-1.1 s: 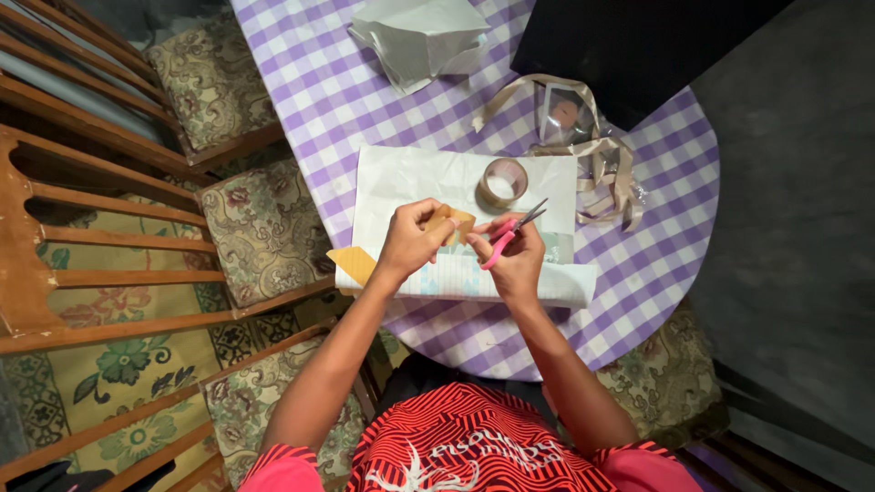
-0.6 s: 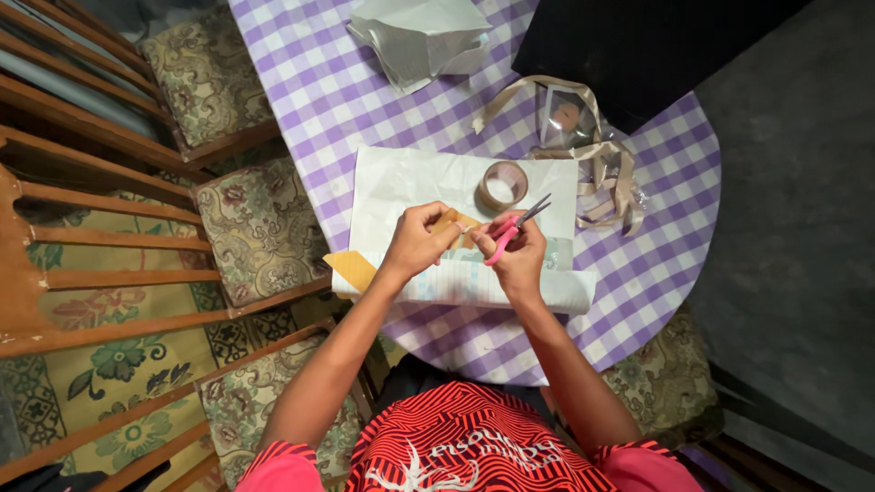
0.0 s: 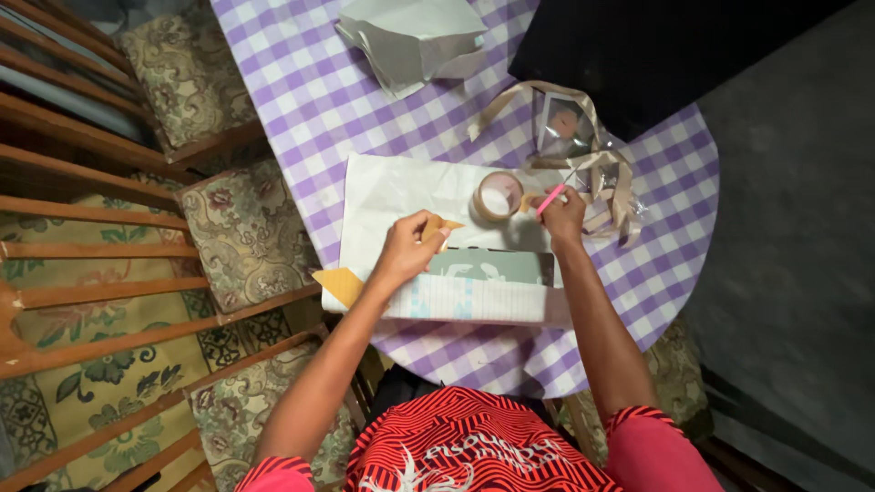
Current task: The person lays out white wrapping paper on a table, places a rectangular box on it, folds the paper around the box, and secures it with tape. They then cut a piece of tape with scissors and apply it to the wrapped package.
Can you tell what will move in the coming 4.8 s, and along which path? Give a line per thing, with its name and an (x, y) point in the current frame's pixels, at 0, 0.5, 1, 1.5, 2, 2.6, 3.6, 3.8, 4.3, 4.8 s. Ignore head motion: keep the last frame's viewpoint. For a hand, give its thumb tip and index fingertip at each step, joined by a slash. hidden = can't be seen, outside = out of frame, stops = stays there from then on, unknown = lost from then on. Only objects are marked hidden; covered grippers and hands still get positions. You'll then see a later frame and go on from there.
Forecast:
pink-handled scissors: (556, 193) (557, 189) (558, 192) (551, 189) (525, 225) (537, 238) (504, 297) stops
piece of brown tape: (436, 227) (452, 229) (453, 230) (458, 232) (481, 251) (481, 236) (476, 252) stops
left hand: (449, 229)/(446, 231) (461, 232)/(460, 233) (461, 234)/(459, 234) (464, 240)/(465, 235) (481, 240)/(491, 241) (483, 248)/(486, 219) (483, 271)/(487, 225) (485, 276)/(488, 227) (485, 279)/(488, 232) (478, 273)/(484, 232)
right hand: (534, 200)/(547, 191) (534, 197)/(549, 190) (536, 193)/(551, 188) (528, 197)/(554, 189) (490, 240)/(508, 220) (501, 240)/(524, 229) (486, 326)/(491, 304) (485, 325)/(489, 303) (484, 322)/(494, 310) (484, 320)/(498, 312)

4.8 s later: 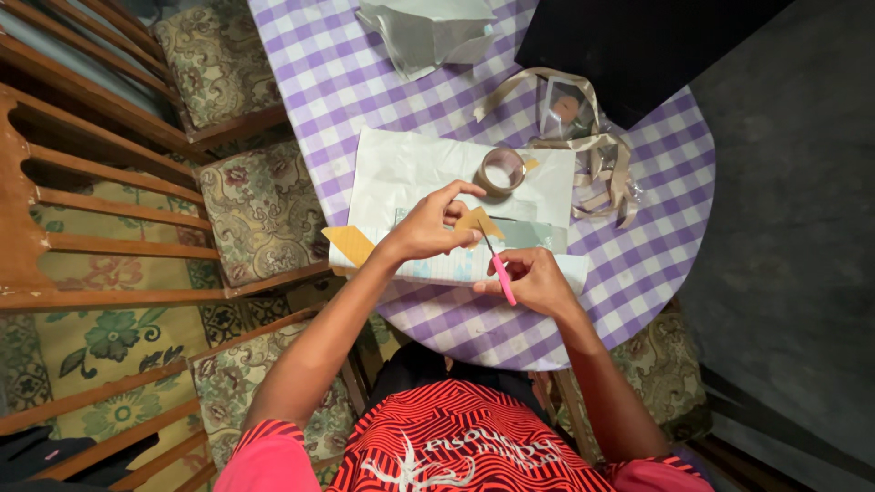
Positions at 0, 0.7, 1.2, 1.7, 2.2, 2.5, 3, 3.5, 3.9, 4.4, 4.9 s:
pink-handled scissors: (496, 261) (497, 262) (497, 261) (496, 261) (497, 258) (497, 260) (503, 252) (521, 238) (530, 235) (583, 202) (561, 194)
piece of brown tape: (470, 221) (466, 225) (465, 229) (463, 230) (464, 233) (465, 242) (459, 236) (470, 223) (477, 214) (486, 204) (490, 206)
narrow strip of brown tape: hidden hidden hidden hidden hidden (484, 227) (489, 219) (505, 208) (513, 206) (515, 191) (515, 192)
left hand: (475, 238)/(482, 198) (477, 236)/(482, 186) (478, 238)/(481, 183) (476, 238)/(481, 182) (477, 236)/(480, 183) (472, 229)/(481, 182) (465, 223)/(471, 186) (491, 199)/(485, 203) (501, 200)/(499, 198) (501, 186)/(500, 189) (504, 189)/(502, 192)
right hand: (480, 287)/(495, 280) (479, 287)/(495, 282) (478, 284)/(499, 283) (477, 285)/(494, 278) (480, 282)/(494, 277) (478, 286)/(493, 279) (487, 277)/(512, 276) (514, 256)/(530, 231) (518, 257)/(540, 227) (555, 213)/(570, 201) (524, 198)/(543, 188)

